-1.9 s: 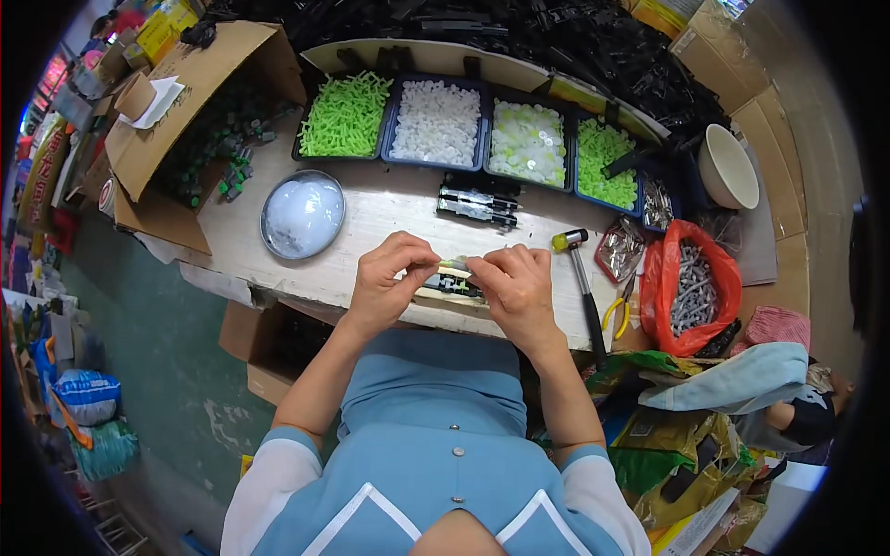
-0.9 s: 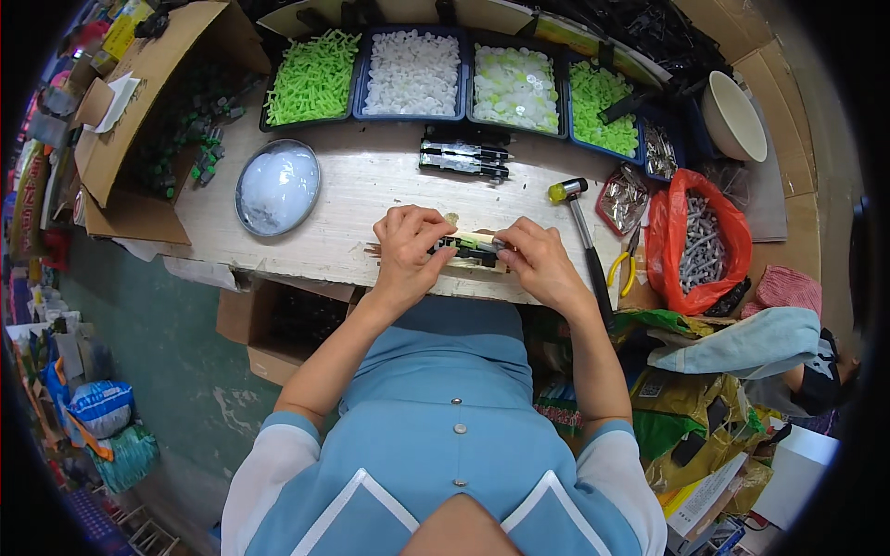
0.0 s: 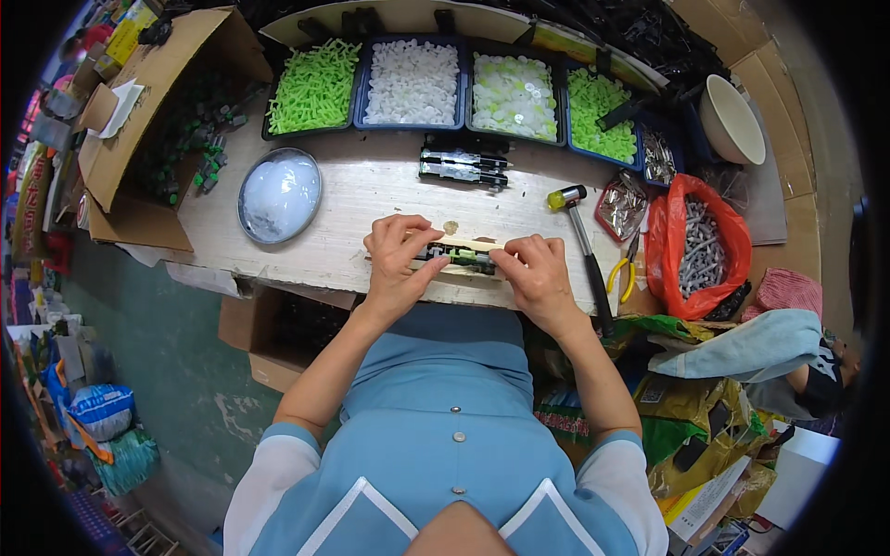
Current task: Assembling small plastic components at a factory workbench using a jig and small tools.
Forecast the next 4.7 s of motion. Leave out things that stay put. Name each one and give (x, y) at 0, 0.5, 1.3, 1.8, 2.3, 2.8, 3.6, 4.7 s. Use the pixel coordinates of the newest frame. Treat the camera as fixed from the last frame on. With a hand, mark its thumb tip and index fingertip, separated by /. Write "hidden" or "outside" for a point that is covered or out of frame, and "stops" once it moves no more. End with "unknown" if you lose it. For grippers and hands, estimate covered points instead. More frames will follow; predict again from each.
yellow-faced mallet with black handle: (583, 240) (583, 240) (583, 240) (583, 240) (583, 240) (583, 240) (583, 240) (542, 280)
black plastic cover: (619, 113) (619, 113) (619, 113) (619, 113) (619, 113) (616, 116) (429, 252) (460, 255)
left hand: (447, 265)/(443, 241) (452, 264)/(448, 241) (451, 262)/(451, 258) (449, 263)/(449, 260) (451, 260)/(450, 255) (448, 267)/(448, 262) (425, 264)/(417, 225) (426, 263)/(454, 253)
right hand: (513, 269)/(498, 257) (509, 266)/(488, 253) (502, 273)/(489, 257) (503, 274)/(491, 264) (506, 263)/(490, 254) (629, 124)/(619, 105) (449, 263)/(445, 238) (527, 273)/(525, 251)

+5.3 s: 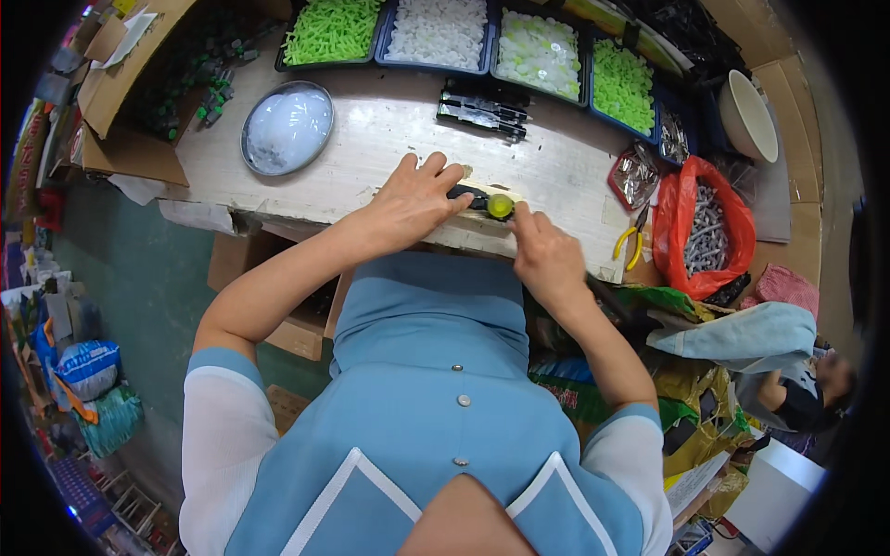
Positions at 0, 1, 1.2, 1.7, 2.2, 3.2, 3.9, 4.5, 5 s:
yellow-faced mallet with black handle: (545, 247) (526, 204) (528, 198) (497, 196) (533, 209) (584, 209) stops
wooden jig: (477, 206) (477, 206) (477, 206) (453, 198) (457, 197) (460, 199) stops
black plastic housing: (477, 203) (477, 203) (477, 203) (477, 203) (477, 203) (474, 135) stops
black plastic cover: (476, 197) (459, 194) (455, 193) (455, 193) (455, 193) (475, 132) stops
black plastic housing: hidden hidden hidden hidden hidden hidden outside (469, 201) (471, 203)
bunch of gray parts with green caps: hidden hidden hidden hidden hidden hidden (214, 96) (224, 136) (224, 136)
left hand: (430, 210)/(469, 196) (428, 197)/(455, 151) (430, 202)/(449, 170) (471, 251)/(482, 228) (427, 210)/(419, 163) (434, 140)/(438, 130) (236, 114)/(227, 106) (243, 162)/(219, 145) (245, 161)/(234, 156)
right hand: (517, 224)/(522, 209) (488, 182)/(499, 186) (495, 173)/(502, 177) (458, 181)/(465, 175) (495, 188)/(499, 180) outside outside (461, 221)/(454, 192) (424, 222)/(439, 170)

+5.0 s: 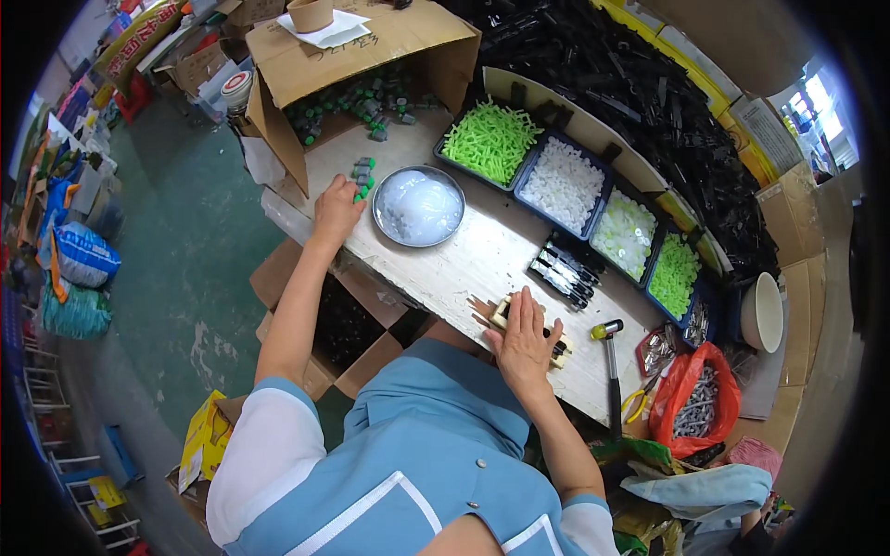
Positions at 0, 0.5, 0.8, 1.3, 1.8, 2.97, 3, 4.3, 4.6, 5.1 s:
black plastic housing: (526, 331) (533, 321) (539, 328) stops
gray part with green cap: (356, 196) (341, 209) (514, 310) (514, 312) (507, 311) stops
small white gear: hidden hidden hidden hidden hidden (532, 327) (532, 327) (535, 309) (519, 319) hidden
left hand: (362, 203)/(355, 194) (350, 199)/(350, 194) (514, 311)/(514, 305) (508, 307)/(508, 301) (556, 205)/(553, 190) (532, 330)/(541, 313) (532, 331)/(541, 313) (530, 315)/(535, 305) (517, 313)/(523, 303) (516, 318)/(518, 306)
right hand: (490, 332)/(519, 297) (541, 331)/(553, 313) (541, 336)/(548, 325) (546, 335)/(552, 325) (654, 351)/(657, 348) (548, 322)/(546, 321) (547, 322)/(546, 322) (540, 319)/(542, 319) (529, 322)/(530, 318) (589, 322)/(590, 317)

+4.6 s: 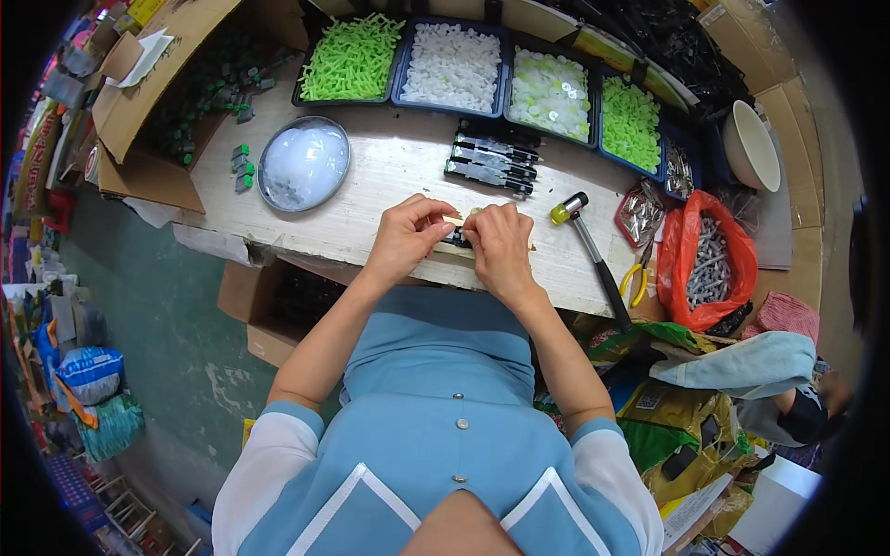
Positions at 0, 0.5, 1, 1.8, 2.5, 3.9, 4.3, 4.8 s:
translucent white gear: hidden hidden hidden (489, 210) (478, 243) (467, 237) (467, 237) hidden
thin metal pin: hidden hidden hidden (640, 207) (484, 236) hidden hidden hidden
left hand: (452, 230)/(455, 216) (457, 234)/(454, 220) (514, 87)/(516, 83) (483, 208)/(487, 200) (472, 249)/(476, 242) (459, 248)/(467, 224) (463, 246)/(468, 229) (594, 149)/(591, 145)
right hand: (471, 234)/(470, 230) (544, 209)/(542, 203) (635, 214)/(637, 209) (636, 209)/(636, 204) (493, 225)/(489, 229) (484, 246)/(483, 240) (487, 248)/(483, 236) (641, 221)/(644, 218)

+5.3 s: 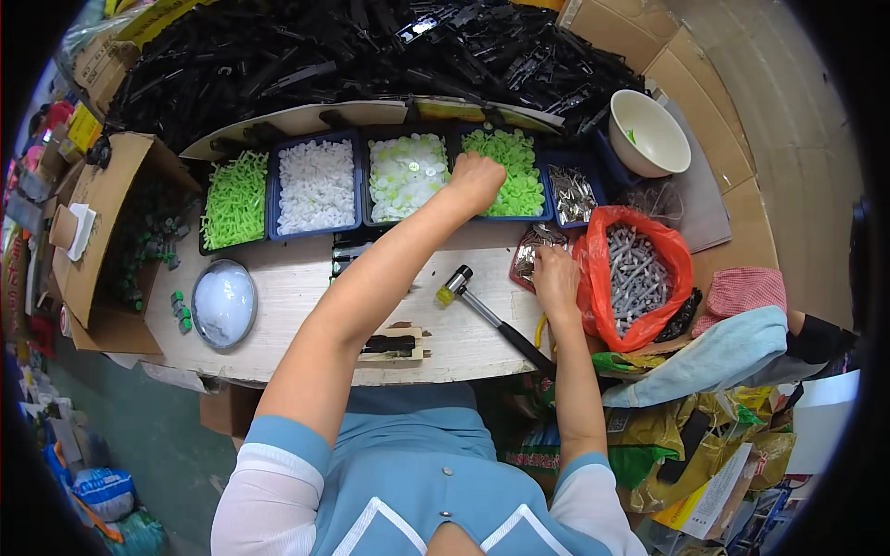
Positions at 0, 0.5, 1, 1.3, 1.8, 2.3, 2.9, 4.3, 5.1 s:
small green gear: hidden (420, 265) (374, 351) (378, 353) (368, 337) (378, 339) hidden hidden hidden
thin metal pin: hidden (508, 274) (375, 339) (379, 345) hidden hidden hidden hidden hidden
left hand: (478, 184)/(483, 183) (414, 270)/(423, 258) (371, 356)/(380, 342) (371, 357)/(382, 345) (359, 340)/(372, 333) (360, 340)/(359, 327) (372, 351)/(369, 349) (248, 203)/(238, 194) (214, 333)/(211, 330)
right hand: (541, 259)/(541, 256) (511, 282)/(510, 274) (381, 337)/(377, 327) (383, 339)/(378, 329) (383, 340)/(367, 335) (390, 343)/(387, 338) (387, 346)/(385, 344) (621, 260)/(632, 259) (587, 259)/(590, 249)

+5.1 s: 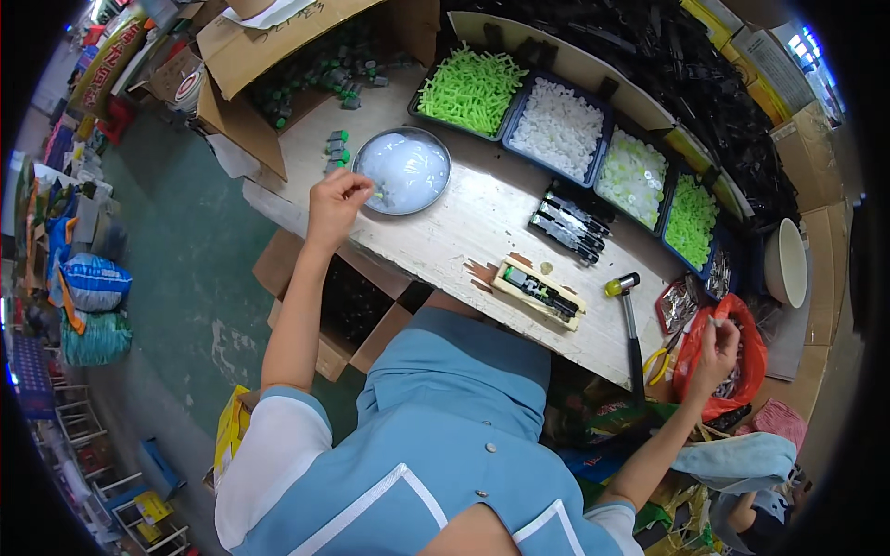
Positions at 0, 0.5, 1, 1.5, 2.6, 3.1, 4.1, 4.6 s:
green plastic rod: (378, 192) (381, 195) (503, 245) (542, 276) (546, 292) stops
gray plastic plunger: (719, 322) (642, 303) (567, 279) (561, 285) (565, 303) (560, 302) stops
left hand: (371, 190)/(369, 185) (372, 192)/(375, 188) (489, 246)/(493, 238) (531, 275)/(537, 269) (531, 296)/(539, 280) (533, 296)/(540, 281) unknown
right hand: (712, 326)/(718, 321) (637, 308)/(645, 296) (567, 291)/(575, 276) (564, 301)/(573, 291) (575, 319)/(578, 305) (568, 315)/(571, 299) stops

